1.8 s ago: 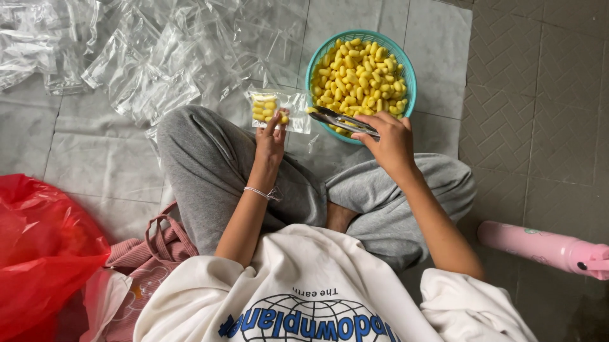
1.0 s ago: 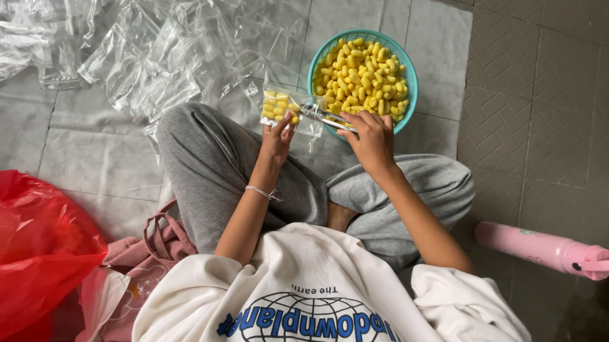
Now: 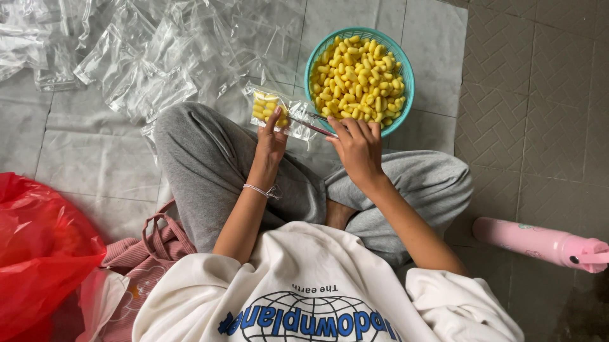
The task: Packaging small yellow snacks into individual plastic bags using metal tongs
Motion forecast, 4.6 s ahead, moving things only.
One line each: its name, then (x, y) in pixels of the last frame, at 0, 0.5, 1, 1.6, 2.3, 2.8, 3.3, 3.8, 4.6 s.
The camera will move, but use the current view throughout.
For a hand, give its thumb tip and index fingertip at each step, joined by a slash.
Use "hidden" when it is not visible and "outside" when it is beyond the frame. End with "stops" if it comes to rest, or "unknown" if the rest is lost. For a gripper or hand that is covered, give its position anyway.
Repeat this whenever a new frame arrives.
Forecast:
metal tongs: (316, 124) (315, 125) (365, 109) (354, 103) (339, 126) (329, 124) (321, 125) stops
small yellow snack: hidden hidden hidden hidden (308, 118) (296, 110) (289, 110) (287, 110) (283, 107)
right hand: (325, 137)/(330, 120) (325, 139)/(331, 122) (371, 126)/(378, 108) (357, 116)/(362, 98) (351, 141)/(353, 123) (336, 137)/(340, 120) (326, 138)/(334, 120) (327, 142)/(338, 126) (321, 142)/(334, 128)

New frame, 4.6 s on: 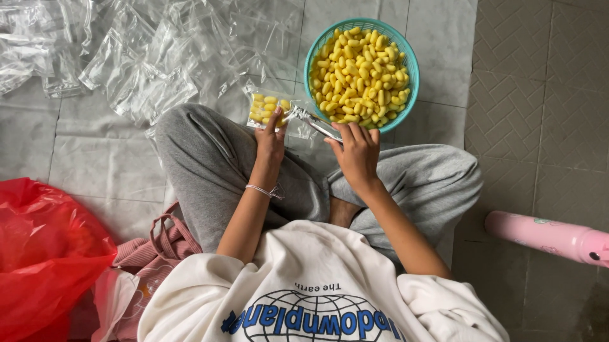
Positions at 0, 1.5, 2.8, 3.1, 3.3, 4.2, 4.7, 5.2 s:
metal tongs: (324, 127) (341, 126) (373, 100) (355, 96) (353, 85) (370, 83) (350, 105) (347, 109)
small clear bag of yellow snacks: (277, 113) (272, 107) (281, 93) (280, 93) (281, 94) (272, 96) stops
small yellow snack: (285, 105) (278, 100) (291, 87) (290, 86) (290, 87) (281, 86) stops
small yellow snack: hidden hidden hidden hidden hidden (330, 77) (314, 95) (311, 103)
right hand: (322, 140)/(334, 125) (351, 144)/(357, 121) (382, 117)/(388, 97) (363, 111)/(368, 90) (371, 89)/(362, 74) (381, 97)/(382, 78) (364, 119)/(363, 98) (360, 122)/(358, 103)

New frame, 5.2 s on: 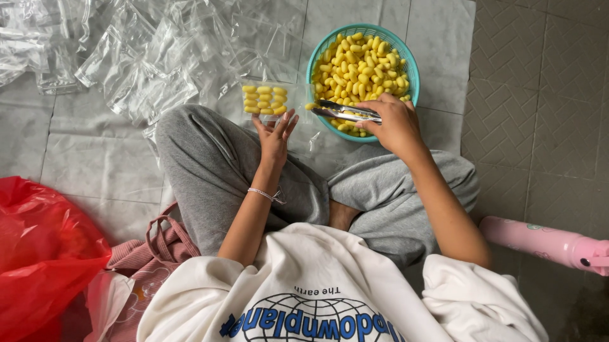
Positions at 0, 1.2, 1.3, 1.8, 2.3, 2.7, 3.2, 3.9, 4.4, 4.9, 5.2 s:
metal tongs: (346, 112) (339, 115) (341, 117) (342, 115) (339, 118) (338, 119) (341, 119) (337, 121) (358, 120) (388, 107) (370, 101)
small clear bag of yellow snacks: (272, 100) (285, 100) (290, 101) (290, 100) (288, 99) (288, 99) (289, 98) (289, 101) (278, 101) stops
small yellow snack: (310, 105) (304, 115) (307, 118) (305, 117) (300, 115) (299, 115) (302, 116) (300, 119) stops
left hand: (287, 113)/(258, 104) (297, 115)/(272, 100) (298, 118)/(275, 103) (300, 118)/(274, 101) (300, 118)/(271, 100) (300, 117)/(271, 98) (299, 119)/(272, 98) (299, 119)/(273, 98) (290, 114)/(266, 101) stops
right hand: (360, 125)/(358, 106) (349, 124)/(349, 110) (352, 125)/(351, 112) (354, 123)/(353, 110) (350, 127)/(350, 115) (350, 127)/(350, 115) (353, 129)/(353, 117) (349, 130)/(347, 118) (371, 138)/(373, 117) (394, 124)/(403, 105) (380, 119)/(387, 99)

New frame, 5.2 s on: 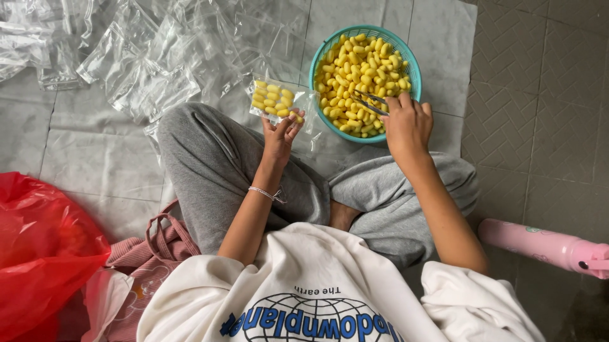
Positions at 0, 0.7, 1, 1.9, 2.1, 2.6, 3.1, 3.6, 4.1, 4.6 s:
metal tongs: (373, 103) (374, 87) (357, 107) (339, 126) (340, 128) (343, 125) (342, 122) (340, 125) (336, 125) (345, 127)
small clear bag of yellow snacks: (280, 102) (280, 103) (275, 104) (291, 105) (290, 105) (293, 106) (290, 106) (287, 106) (279, 104) (276, 105)
small yellow snack: hidden hidden (328, 83) (306, 116) (306, 113) (308, 115) (304, 115) hidden hidden hidden
left hand: (294, 114)/(272, 101) (293, 116)/(271, 102) (290, 113)/(274, 107) (303, 119)/(281, 104) (301, 119)/(281, 105) (304, 121)/(285, 107) (302, 121)/(286, 108) (301, 117)/(285, 105) (294, 114)/(279, 105) (290, 111)/(280, 110)
right hand: (383, 120)/(390, 101) (380, 105)/(389, 86) (362, 127)/(367, 111) (345, 140)/(348, 124) (346, 142)/(351, 127) (355, 134)/(355, 121) (354, 131)/(354, 118) (349, 134)/(349, 121) (346, 136)/(347, 122) (358, 140)/(360, 125)

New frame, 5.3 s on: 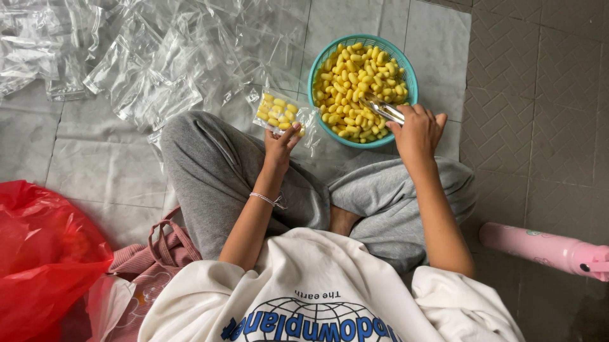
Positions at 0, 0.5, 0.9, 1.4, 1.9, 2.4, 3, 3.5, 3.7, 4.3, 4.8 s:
metal tongs: (386, 112) (380, 117) (355, 138) (342, 138) (336, 139) (336, 134) (340, 138) (385, 117) (378, 109) (360, 101) (352, 88)
small yellow snack: hidden (348, 105) (321, 126) (311, 125) (308, 125) (301, 117) (298, 116) (296, 115) (294, 114) (298, 115) (299, 117)
right hand: (390, 127)/(399, 110) (384, 132)/(390, 118) (359, 151)/(363, 138) (346, 151)/(351, 137) (344, 155)/(350, 136) (340, 150)/(344, 133) (345, 154)/(352, 135) (395, 136)/(401, 113) (388, 130)/(395, 108) (371, 117)/(374, 98) (365, 100)/(369, 82)

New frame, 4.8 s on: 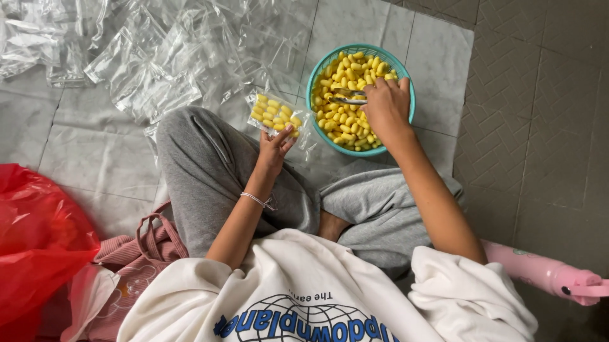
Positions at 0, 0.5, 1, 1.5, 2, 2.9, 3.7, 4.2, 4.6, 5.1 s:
metal tongs: (350, 97) (357, 119) (339, 161) (327, 165) (315, 172) (327, 169) (330, 169) (324, 171) (321, 166) (323, 171)
small clear bag of yellow snacks: (277, 116) (274, 114) (287, 126) (276, 125) (273, 128) (277, 130) stops
small yellow snack: (328, 96) (329, 96) (325, 130) (310, 136) (306, 138) (310, 142) (310, 139) (307, 134) (301, 127) (302, 129)
left hand: (291, 122)/(274, 115) (286, 119)/(272, 113) (293, 131)/(287, 130) (290, 132)/(285, 119) (291, 132)/(284, 121) (297, 130)/(283, 123) (299, 130)/(286, 124) (304, 134)/(292, 123) (297, 128)/(285, 123) (300, 129)/(289, 124)
right hand: (362, 109)/(367, 92) (357, 136)/(366, 120) (334, 171)/(349, 160) (322, 178)/(336, 166) (314, 184)/(319, 174) (323, 184)/(337, 170) (328, 185)/(339, 173) (326, 182)/(329, 175) (321, 180)/(329, 171) (328, 182)/(330, 176)

